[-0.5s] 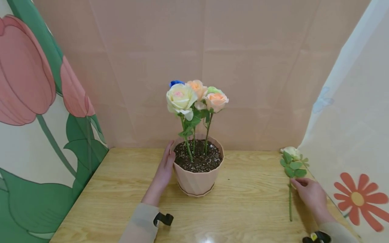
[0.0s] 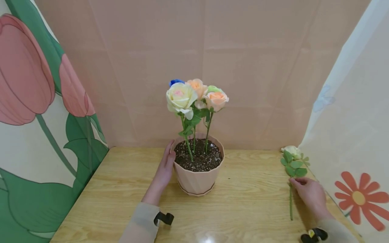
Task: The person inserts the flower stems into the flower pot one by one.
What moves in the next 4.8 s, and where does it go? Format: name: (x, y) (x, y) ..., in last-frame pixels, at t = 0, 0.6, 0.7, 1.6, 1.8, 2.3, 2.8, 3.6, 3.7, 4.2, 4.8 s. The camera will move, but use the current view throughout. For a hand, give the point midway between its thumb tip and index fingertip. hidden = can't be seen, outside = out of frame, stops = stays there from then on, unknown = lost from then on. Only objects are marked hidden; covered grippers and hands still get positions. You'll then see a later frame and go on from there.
cream-white rose with leafy stem: (292, 163) (292, 164) (292, 164) (288, 163) (289, 159) (288, 148) (285, 137) (279, 122) (278, 121) (271, 109) (253, 99)
right hand: (301, 179) (298, 183) (298, 183) (299, 186) (300, 182) (296, 171) (288, 163) (277, 150) (275, 149) (262, 143) (243, 134)

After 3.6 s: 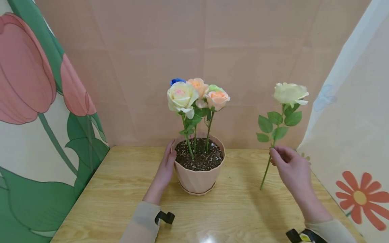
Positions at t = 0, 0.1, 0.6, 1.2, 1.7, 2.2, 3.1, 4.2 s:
cream-white rose with leafy stem: (281, 122) (280, 120) (273, 109) (255, 98) (238, 91) (218, 100) (211, 109) (206, 110)
right hand: (278, 150) (276, 148) (263, 142) (244, 133) (230, 127) (218, 133) (213, 139) (211, 140)

